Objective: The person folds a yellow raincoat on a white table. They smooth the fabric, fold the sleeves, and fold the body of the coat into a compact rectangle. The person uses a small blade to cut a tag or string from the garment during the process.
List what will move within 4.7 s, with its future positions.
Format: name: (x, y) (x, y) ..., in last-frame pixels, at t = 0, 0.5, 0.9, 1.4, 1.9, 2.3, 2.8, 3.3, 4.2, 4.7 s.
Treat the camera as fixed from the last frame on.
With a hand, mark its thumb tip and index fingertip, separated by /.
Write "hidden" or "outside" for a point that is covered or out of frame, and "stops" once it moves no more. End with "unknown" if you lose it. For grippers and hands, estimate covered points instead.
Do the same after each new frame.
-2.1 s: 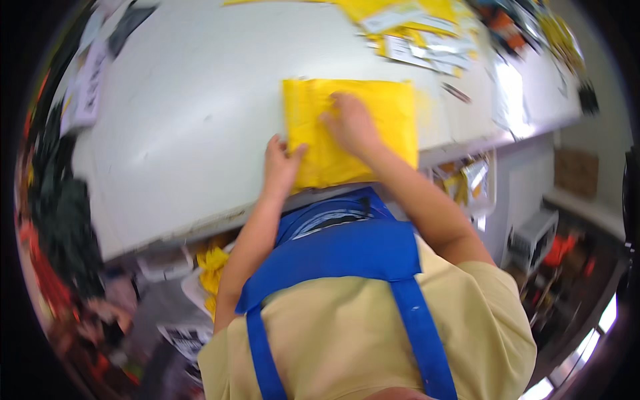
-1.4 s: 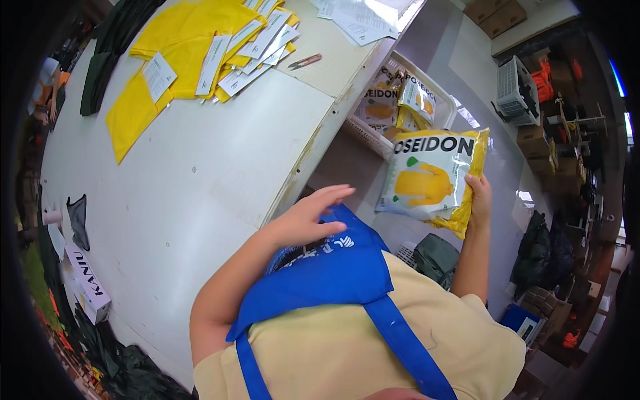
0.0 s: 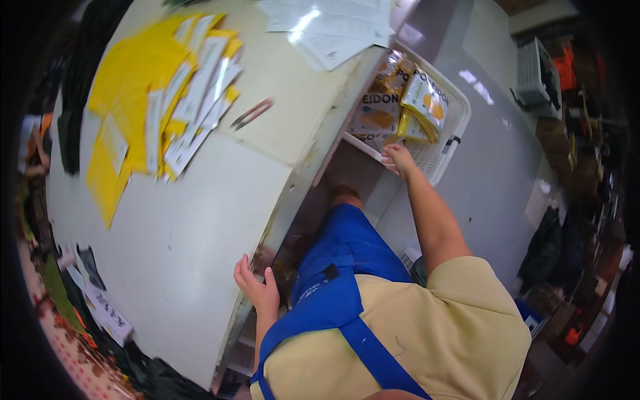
yellow zippered raincoat pouch: (396, 74) (396, 74) (399, 64) (313, 202) (210, 337) (183, 309) (184, 298) (154, 347) (183, 339) (188, 329)
left hand: (266, 271)/(243, 256) (269, 224)/(236, 214) (272, 223)/(239, 214) (286, 205)/(252, 155) (199, 340)/(170, 306) (167, 307)/(155, 282) (182, 305)/(184, 308) (173, 362)/(169, 363) (182, 334)/(176, 308) (173, 314)/(169, 291)
right hand: (385, 148)/(384, 147) (381, 94)/(382, 94) (409, 59)/(407, 61) (311, 304)/(315, 297) (174, 317)/(168, 316) (225, 337)/(224, 332) (184, 304)/(178, 305) (166, 345)/(148, 330) (188, 336)/(186, 335) (176, 329)/(177, 322)

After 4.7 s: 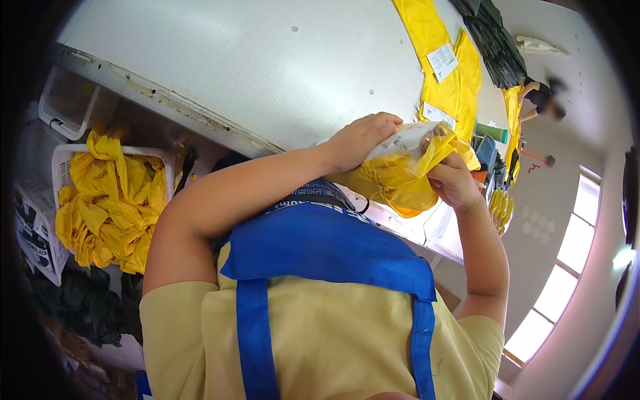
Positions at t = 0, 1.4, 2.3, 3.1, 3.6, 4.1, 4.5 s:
yellow zippered raincoat pouch: (402, 168) (407, 166) (408, 166) (334, 88) (361, 106) (356, 107) (357, 110)
left hand: (392, 126)/(398, 125) (388, 121)/(397, 130) (400, 124)/(406, 140) (265, 57)/(264, 54) (324, 101)/(319, 100) (320, 93)/(318, 93) (321, 98)/(320, 99)
right hand: (423, 170)/(409, 155) (413, 197)/(406, 154) (412, 180)/(404, 164) (352, 68)/(359, 47) (313, 118)/(319, 92) (328, 117)/(336, 103) (310, 144)/(306, 138)

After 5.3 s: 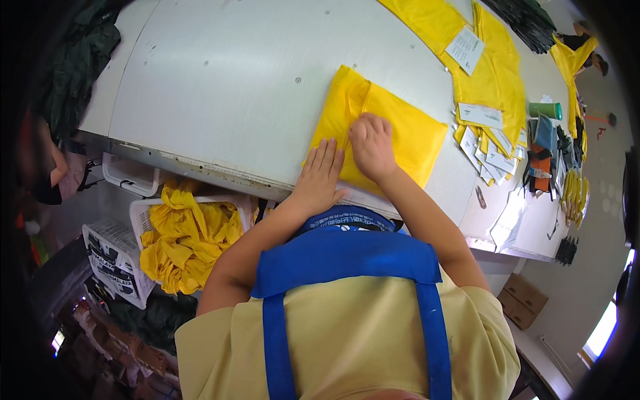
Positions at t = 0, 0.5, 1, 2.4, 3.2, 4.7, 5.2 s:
yellow hooded raincoat: hidden hidden hidden (215, 251) (188, 265) (447, 31) (397, 47)
left hand: (348, 190)/(339, 149) (340, 198)/(344, 160) (327, 153)/(312, 128) (320, 240)/(314, 229) (212, 274)/(208, 264) unknown
right hand: (352, 137)/(355, 129) (354, 121)/(355, 114) (371, 114)/(382, 101) (424, 266)/(424, 260) (297, 267)/(294, 241) (498, 148)/(484, 123) (373, 120)/(364, 122)

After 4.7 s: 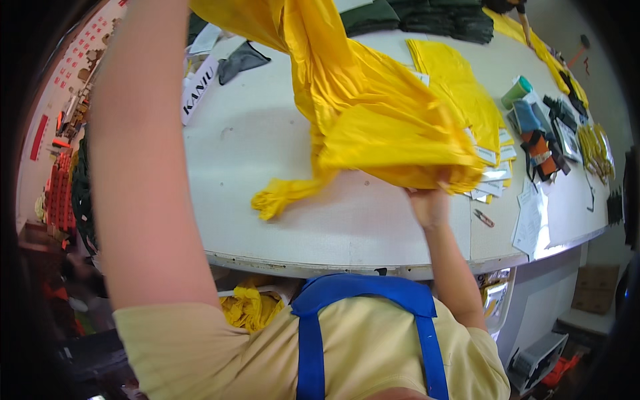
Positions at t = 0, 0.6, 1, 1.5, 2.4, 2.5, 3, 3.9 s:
yellow hooded raincoat: (360, 100) (338, 131) (329, 141) (334, 151) (331, 161) (334, 158) stops
small thread snips: (484, 218) (484, 218) (484, 218) (484, 218) (380, 193) (382, 188) (389, 196) (390, 201)
left hand: outside (317, 169)/(306, 138) (293, 175)/(296, 166) (353, 217)/(353, 217) (279, 177)/(279, 173) (286, 187)/(282, 176) (348, 201)/(345, 200) (356, 209)/(353, 208)
right hand: (447, 169)/(431, 154) (343, 196)/(339, 200) (369, 171)/(380, 150) (474, 203)/(485, 188) (366, 198)/(370, 196) (368, 194)/(371, 195) (379, 187)/(374, 185) (387, 209)/(387, 187)

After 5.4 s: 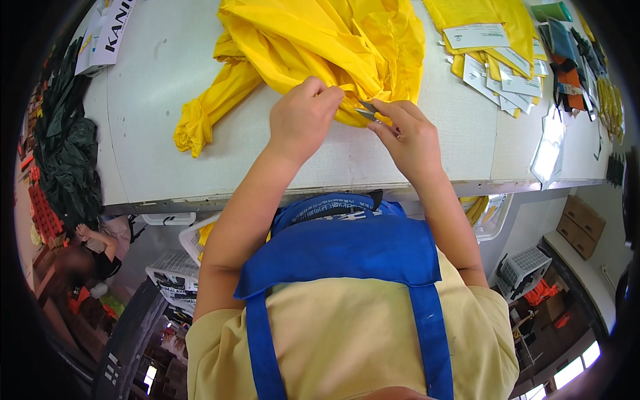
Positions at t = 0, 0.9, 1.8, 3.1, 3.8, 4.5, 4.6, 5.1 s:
yellow hooded raincoat: (325, 50) (322, 44) (301, 29) (209, 15) (270, 45) (289, 48) (286, 51) (294, 45)
small thread snips: (373, 113) (468, 88) (481, 106) stops
left hand: (335, 103)/(337, 95) (332, 101)/(328, 86) (261, 49)/(260, 19) (247, 148)/(259, 102) (251, 177)/(246, 173) (267, 165)/(254, 161) (266, 162)/(253, 150) (331, 177)/(335, 154)
right hand: (374, 127)/(376, 105) (455, 84)/(471, 75) (385, 166)/(381, 151) (329, 178)/(342, 147) (446, 159)/(440, 154) (344, 221)/(344, 214) (337, 214)/(339, 201) (333, 204)/(331, 173)

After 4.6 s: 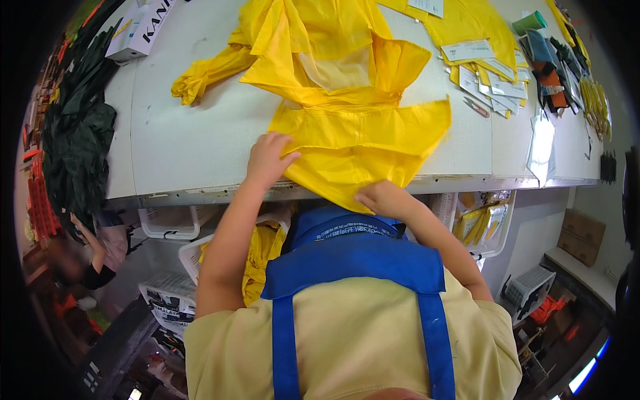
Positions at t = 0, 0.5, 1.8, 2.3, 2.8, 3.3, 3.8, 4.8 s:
yellow hooded raincoat: (322, 55) (328, 50) (324, 49) (325, 37) (321, 29) (315, 16) (320, 12) (328, 12)
left hand: (293, 153)/(282, 141) (355, 164)/(360, 144) (339, 143)/(339, 121) (348, 165)/(352, 154) (350, 139)/(347, 137) (348, 136)/(346, 133) (348, 121)/(344, 118) (334, 107)/(333, 98)
right hand: (359, 205)/(359, 194) (353, 199)/(351, 168) (369, 147)/(377, 143) (360, 159)/(365, 146) (362, 149)/(354, 130) (363, 142)/(358, 128) (362, 127)/(367, 111) (387, 107)/(382, 97)

